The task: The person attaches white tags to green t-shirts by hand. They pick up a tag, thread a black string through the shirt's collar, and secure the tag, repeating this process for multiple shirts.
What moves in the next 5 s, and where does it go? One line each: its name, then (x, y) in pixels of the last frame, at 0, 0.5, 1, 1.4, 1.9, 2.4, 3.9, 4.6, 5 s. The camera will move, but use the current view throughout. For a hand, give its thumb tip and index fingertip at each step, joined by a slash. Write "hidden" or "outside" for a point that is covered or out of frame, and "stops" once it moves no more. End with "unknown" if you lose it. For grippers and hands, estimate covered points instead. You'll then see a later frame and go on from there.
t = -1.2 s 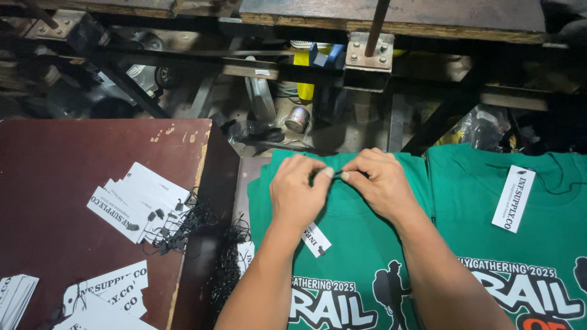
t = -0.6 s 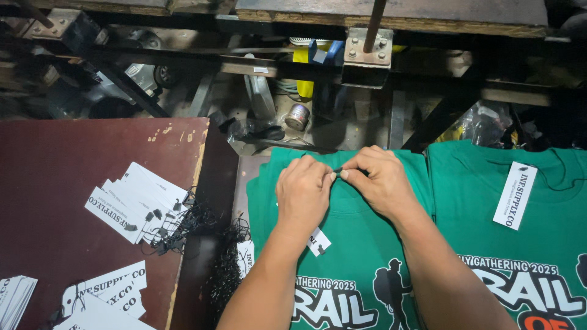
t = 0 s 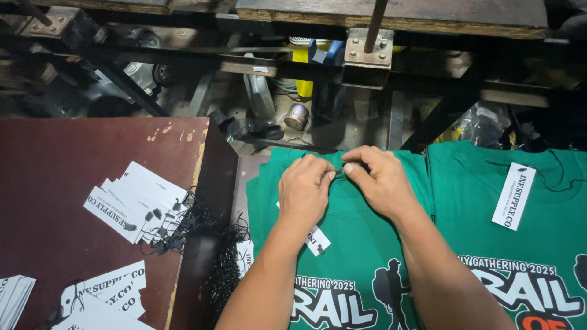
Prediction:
white paper tag: (312, 235) (312, 235) (311, 229) (310, 228) (311, 227) (309, 225) (310, 219) (313, 204) (312, 203)
thin black string: (338, 171) (339, 171) (338, 170) (337, 169) (337, 167) (344, 163) (342, 168) (375, 172) (380, 173)
left hand: (333, 173)/(330, 174) (332, 169)/(330, 160) (328, 169)/(330, 163) (327, 166)/(328, 164) (320, 161)/(323, 160) (337, 155)/(338, 158) (329, 161)/(327, 162) (345, 164)/(340, 153) (350, 169)/(346, 163)
right hand: (345, 166)/(343, 160) (345, 165)/(347, 171) (350, 162)/(350, 165) (345, 165)/(347, 166) (348, 165)/(349, 165) (351, 162)/(353, 164) (358, 158)/(356, 161) (416, 170)/(409, 172) (415, 175)/(409, 177)

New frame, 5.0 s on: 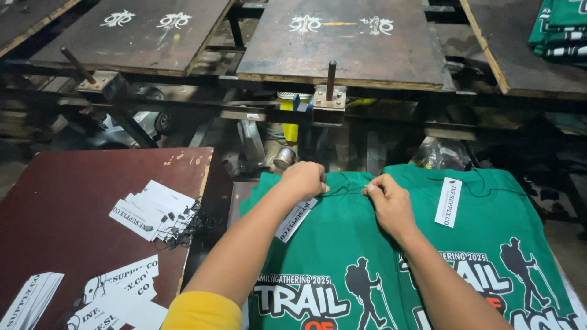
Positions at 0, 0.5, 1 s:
white paper tag: (295, 218) (295, 219) (297, 202)
thin black string: (347, 189) (350, 183) (360, 182)
left hand: (324, 187)/(321, 184) (319, 162)/(319, 157) outside/(397, 303)
right hand: (372, 187)/(368, 189) (390, 183)/(388, 187) (408, 189)/(413, 194)

